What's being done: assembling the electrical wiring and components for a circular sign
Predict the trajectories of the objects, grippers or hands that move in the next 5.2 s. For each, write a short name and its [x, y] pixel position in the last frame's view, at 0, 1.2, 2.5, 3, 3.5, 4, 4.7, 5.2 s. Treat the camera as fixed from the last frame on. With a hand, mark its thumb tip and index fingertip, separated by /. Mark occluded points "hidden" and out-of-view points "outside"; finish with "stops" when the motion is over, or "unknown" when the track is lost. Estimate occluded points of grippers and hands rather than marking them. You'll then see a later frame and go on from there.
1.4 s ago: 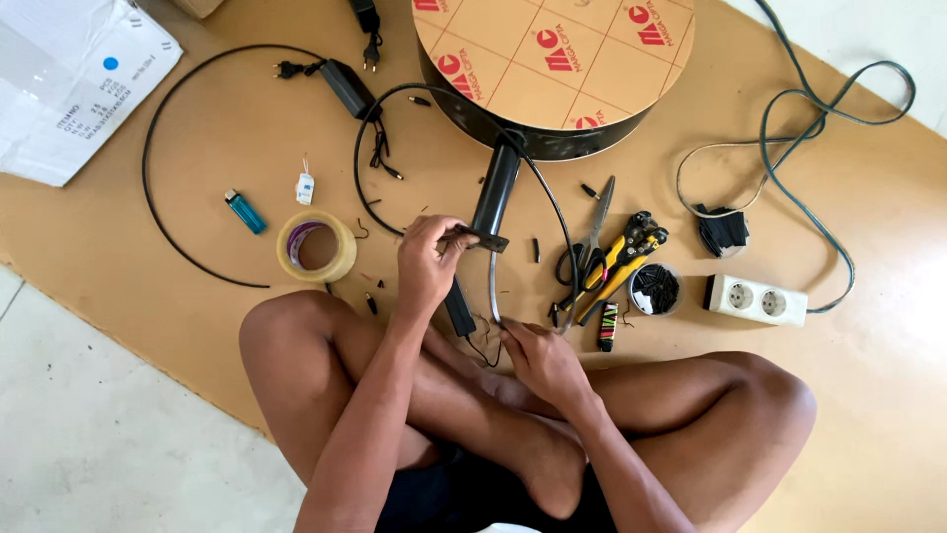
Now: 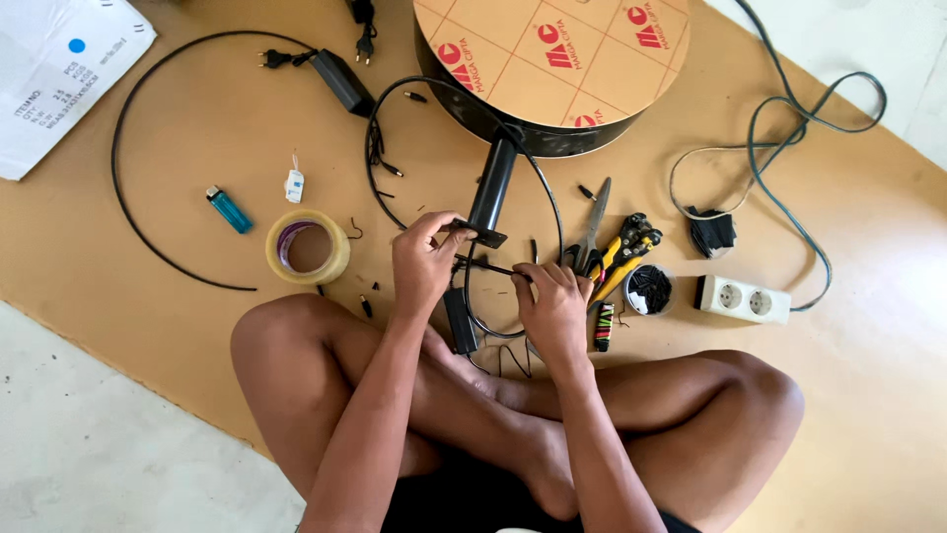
black power cable of the sign: [550, 200] [552, 202] [617, 241] [621, 297] [614, 329] [496, 364] [493, 365] [495, 374]
left hand: [471, 227]/[464, 221] [490, 241]/[480, 236] [472, 246]/[467, 244] [485, 238]/[475, 232] [442, 244]/[409, 224] [492, 240]/[478, 222] [480, 223]/[480, 225] [482, 245]/[469, 224]
right hand: [513, 277]/[516, 272] [545, 245]/[534, 238] [759, 328]/[729, 325] [766, 386]/[730, 372] [797, 410]/[782, 393] [559, 345]/[569, 319] [523, 314]/[521, 290] [530, 314]/[535, 288]

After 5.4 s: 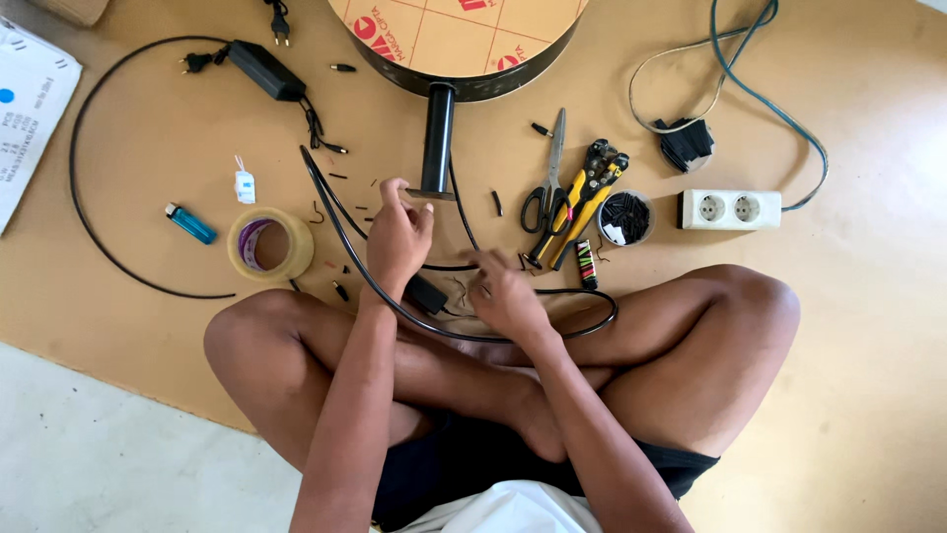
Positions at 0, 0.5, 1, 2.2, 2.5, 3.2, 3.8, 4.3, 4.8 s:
black power cable of the sign: [466, 336] [445, 334] [461, 326] [420, 211] [418, 206] [402, 212] [406, 216] [413, 224] [421, 233]
small metal cutter blade: [522, 308] [522, 308] [522, 308] [522, 308] [520, 307] [516, 304] [520, 301] [549, 240] [536, 243]
left hand: [427, 210]/[407, 188] [352, 192]/[383, 192] [314, 187]/[355, 191] [500, 237]/[490, 229] [503, 230]/[493, 228] [492, 227]/[481, 223] [487, 224]/[488, 210] [500, 235]/[497, 234] [514, 254]/[514, 251]
right hand: [472, 282]/[463, 251] [536, 240]/[527, 235] [832, 290]/[830, 264] [538, 314]/[546, 305] [538, 305]/[538, 305] [525, 311]/[529, 300] [532, 304]/[522, 289] [564, 258]/[551, 260] [544, 263]/[540, 263]

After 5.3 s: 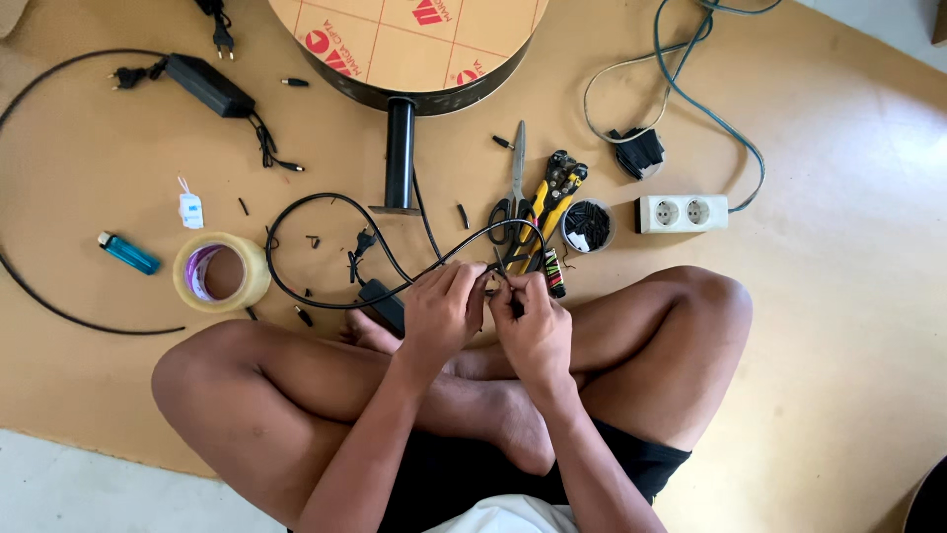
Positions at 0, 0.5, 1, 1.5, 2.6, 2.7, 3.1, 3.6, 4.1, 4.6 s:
black power cable of the sign: [397, 266] [397, 263] [396, 266] [395, 265] [398, 266] [397, 267] [397, 265] [398, 252] [407, 253] [433, 250]
small metal cutter blade: [500, 266] [497, 270] [494, 271] [487, 268] [484, 279] [483, 280] [478, 278] [463, 279] [467, 284] [479, 296]
left hand: [490, 273]/[486, 272] [489, 274]/[486, 271] [485, 273]/[481, 271] [481, 274]/[474, 274] [476, 276]/[471, 279] [474, 275]/[467, 280] [464, 267]/[460, 285] [454, 265]/[453, 300] [458, 271]/[457, 304] [434, 260]/[442, 296]
right hand: [507, 284]/[510, 288] [507, 286]/[509, 290] [504, 290]/[505, 296] [501, 290]/[500, 296] [495, 295]/[494, 302] [492, 294]/[492, 298] [485, 296]/[487, 299] [468, 281]/[473, 291] [471, 283]/[474, 289] [485, 293]/[489, 286]

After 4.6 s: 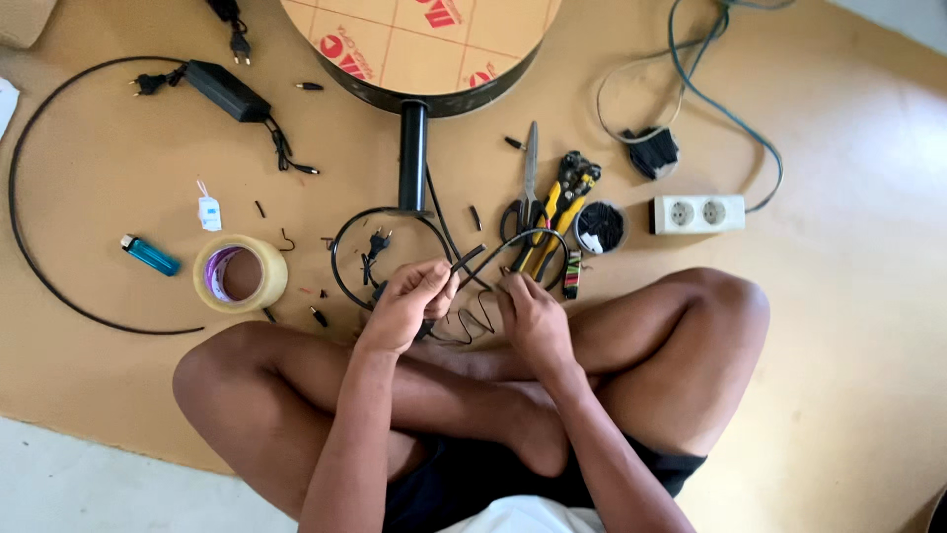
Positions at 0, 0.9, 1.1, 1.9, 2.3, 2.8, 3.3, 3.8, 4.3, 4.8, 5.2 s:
black power cable of the sign: [447, 252] [440, 243] [440, 249] [448, 257] [452, 259] [453, 259] [468, 262] [466, 262] [468, 259] [457, 252] [455, 246]
small metal cutter blade: [491, 297] [512, 320] stops
left hand: [448, 262]/[455, 298] [457, 258]/[469, 286] [460, 263]/[473, 293] [462, 287]/[475, 295] [450, 299]/[467, 308] [451, 295]/[469, 307] [478, 277]/[477, 298] [483, 291]/[496, 301] [479, 277]/[486, 289] [488, 276]/[493, 282] [485, 273]/[497, 291]
right hand: [498, 294]/[501, 288] [523, 293]/[503, 265] [501, 285]/[476, 254] [457, 290]/[462, 249] [453, 298]/[460, 271] [456, 296]/[459, 276] [515, 268]/[512, 236] [510, 274]/[511, 248] [527, 272]/[519, 242] [509, 272]/[506, 264] [515, 273]/[511, 266]

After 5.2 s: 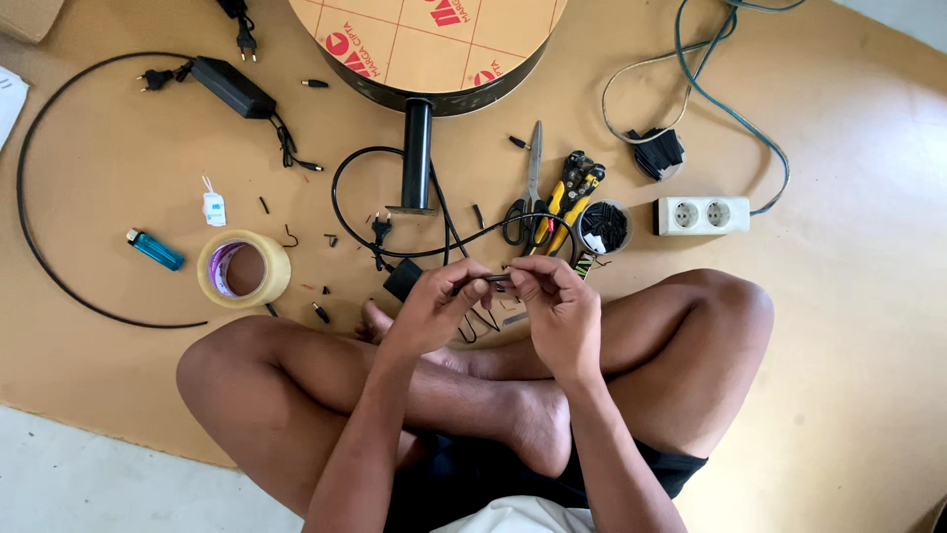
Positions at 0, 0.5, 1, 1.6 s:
left hand: [488, 271]/[500, 290] [485, 276]/[494, 294] [479, 275]/[488, 291] [487, 279]/[475, 278]
right hand: [518, 272]/[515, 265] [514, 265]/[501, 249] [486, 297]/[472, 249] [488, 277]/[485, 258]

